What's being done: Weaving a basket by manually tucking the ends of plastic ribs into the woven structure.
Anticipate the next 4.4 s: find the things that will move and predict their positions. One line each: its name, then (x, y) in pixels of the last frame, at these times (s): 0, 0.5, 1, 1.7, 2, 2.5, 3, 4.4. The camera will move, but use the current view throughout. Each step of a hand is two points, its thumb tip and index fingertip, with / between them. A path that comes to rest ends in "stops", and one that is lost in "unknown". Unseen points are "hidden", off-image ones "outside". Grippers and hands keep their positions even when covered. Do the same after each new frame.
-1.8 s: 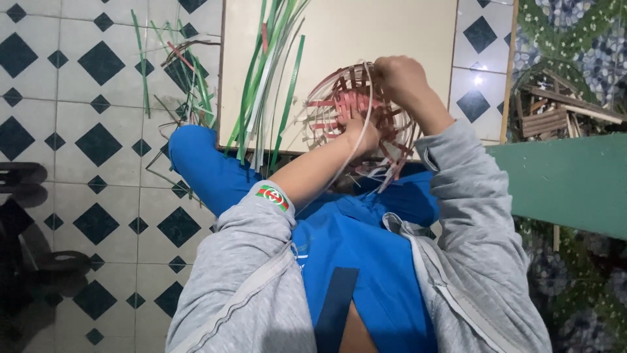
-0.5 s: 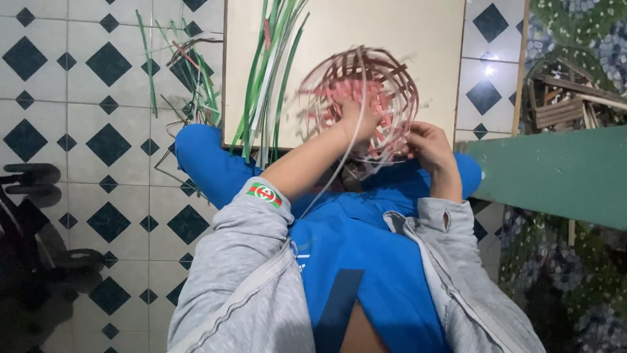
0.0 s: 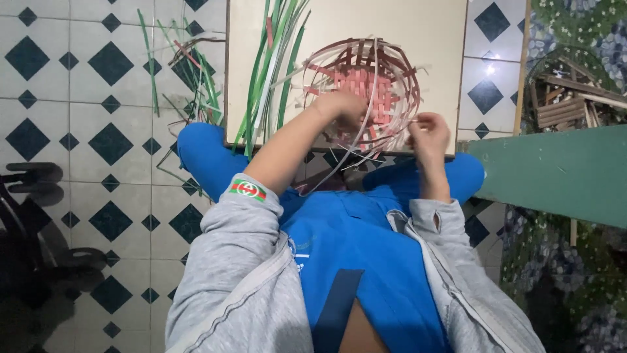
left hand: (354, 131)/(357, 123) (356, 132)/(355, 128) (347, 132)/(352, 127) (368, 112)/(389, 107) (375, 133)/(382, 121) (411, 54)/(415, 40) (402, 117)/(407, 92) (357, 105)/(358, 90)
right hand: (411, 124)/(415, 116) (399, 114)/(397, 112) (394, 127)/(387, 129) (379, 126)/(375, 124) (390, 124)/(384, 120) (386, 125)/(396, 99) (422, 80)/(428, 76) (401, 114)/(407, 119)

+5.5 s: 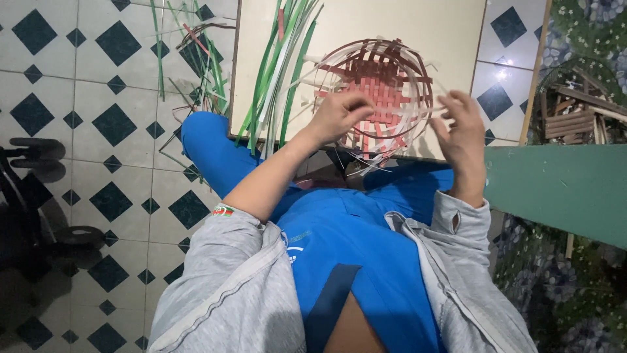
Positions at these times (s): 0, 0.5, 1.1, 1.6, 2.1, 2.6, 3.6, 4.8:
left hand: (375, 113)/(377, 112) (375, 138)/(366, 134) (367, 158)/(363, 156) (376, 153)/(369, 151) (374, 138)/(368, 135) (368, 140)/(363, 137) (375, 154)/(376, 130) (332, 109)/(329, 92)
right hand: (433, 117)/(436, 101) (418, 45)/(420, 43) (385, 78)/(386, 75) (387, 87)/(388, 86) (401, 84)/(400, 80) (430, 92)/(432, 88) (435, 110)/(458, 88) (391, 152)/(391, 147)

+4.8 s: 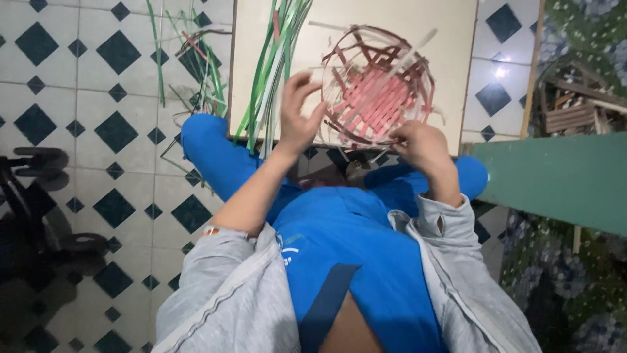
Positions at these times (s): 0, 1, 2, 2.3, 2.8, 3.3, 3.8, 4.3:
pink woven plastic basket: (377, 88) (373, 89) (362, 106) stops
left hand: (328, 102)/(324, 86) (333, 46)/(333, 29) (360, 142)/(371, 129) (381, 139)/(380, 131) (371, 141)/(381, 128) (374, 141)/(385, 132) (373, 140)/(384, 135) (372, 142)/(382, 136)
right hand: (390, 145)/(390, 139) (402, 179)/(394, 159) (420, 110)/(441, 89) (401, 94)/(399, 89) (390, 112)/(390, 113) (428, 82)/(424, 72) (409, 95)/(408, 96) (397, 86)/(399, 81)

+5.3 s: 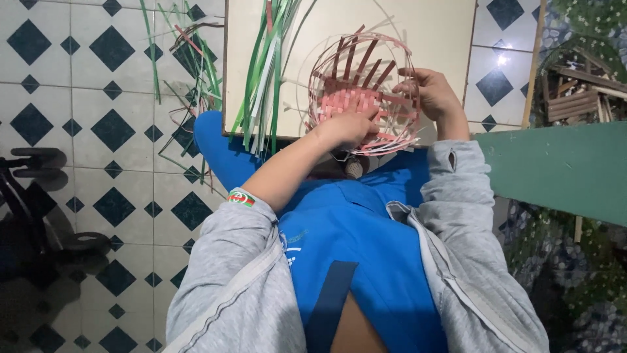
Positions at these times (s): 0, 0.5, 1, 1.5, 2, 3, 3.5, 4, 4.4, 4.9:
pink woven plastic basket: (362, 96) (364, 99) (363, 99) (363, 99) (358, 97) (355, 106) stops
left hand: (363, 140)/(380, 134) (361, 141)/(378, 133) (361, 141)/(377, 134) (361, 141)/(377, 135) (349, 143)/(352, 142) (356, 142)/(373, 112) (382, 140)/(374, 114) (374, 128)/(369, 113) (371, 134)/(370, 113) (362, 133)/(366, 114)
right hand: (396, 89)/(398, 73) (410, 101)/(410, 92) (406, 95)/(403, 99) (440, 83)/(438, 71) (406, 94)/(400, 85) (397, 118)/(393, 120) (403, 104)/(406, 93) (395, 100)/(403, 87) (384, 95)/(393, 86) (380, 122)/(381, 112)

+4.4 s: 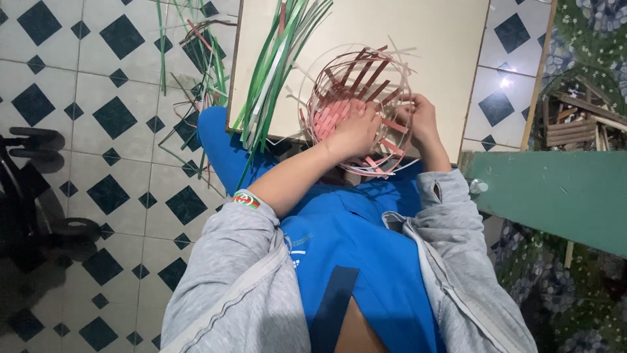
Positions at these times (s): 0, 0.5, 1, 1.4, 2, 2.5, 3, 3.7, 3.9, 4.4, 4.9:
left hand: (373, 144)/(374, 123) (365, 142)/(370, 123) (362, 146)/(371, 122) (363, 144)/(372, 122) (359, 146)/(368, 122) (369, 154)/(373, 114) (383, 150)/(383, 105) (370, 155)/(384, 115) (367, 152)/(382, 119) (370, 153)/(383, 117) (369, 153)/(381, 111)
right hand: (390, 107)/(399, 98) (384, 132)/(385, 123) (391, 125)/(393, 113) (412, 141)/(403, 142) (401, 130)/(398, 135) (397, 133)/(400, 134) (383, 133)/(390, 127) (383, 104)/(387, 104) (376, 105)/(385, 109) (394, 103)/(395, 107) (385, 101)/(382, 101)

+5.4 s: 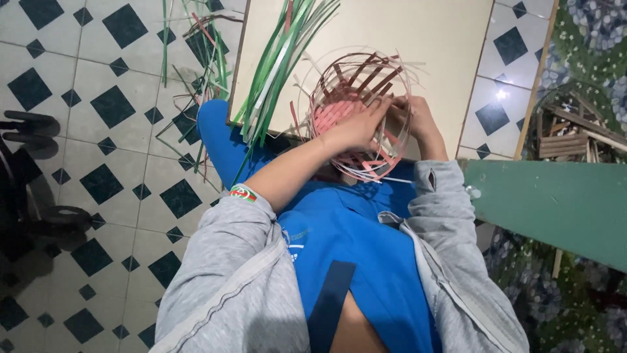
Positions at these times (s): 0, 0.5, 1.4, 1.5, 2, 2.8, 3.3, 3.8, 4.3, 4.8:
left hand: (375, 153)/(387, 100) (376, 155)/(390, 116) (368, 139)/(374, 111) (367, 139)/(374, 110) (370, 143)/(374, 110) (372, 128)/(374, 101) (367, 92)/(368, 91) (376, 103)/(370, 99) (366, 108)/(381, 92) (378, 135)/(379, 105)
right hand: (385, 105)/(384, 105) (381, 123)/(377, 107) (386, 107)/(388, 103) (389, 112)/(391, 108) (381, 117)/(386, 109) (377, 102)/(376, 98) (385, 102)/(385, 103) (380, 108)/(373, 99) (380, 111)/(374, 103) (388, 105)/(383, 99)

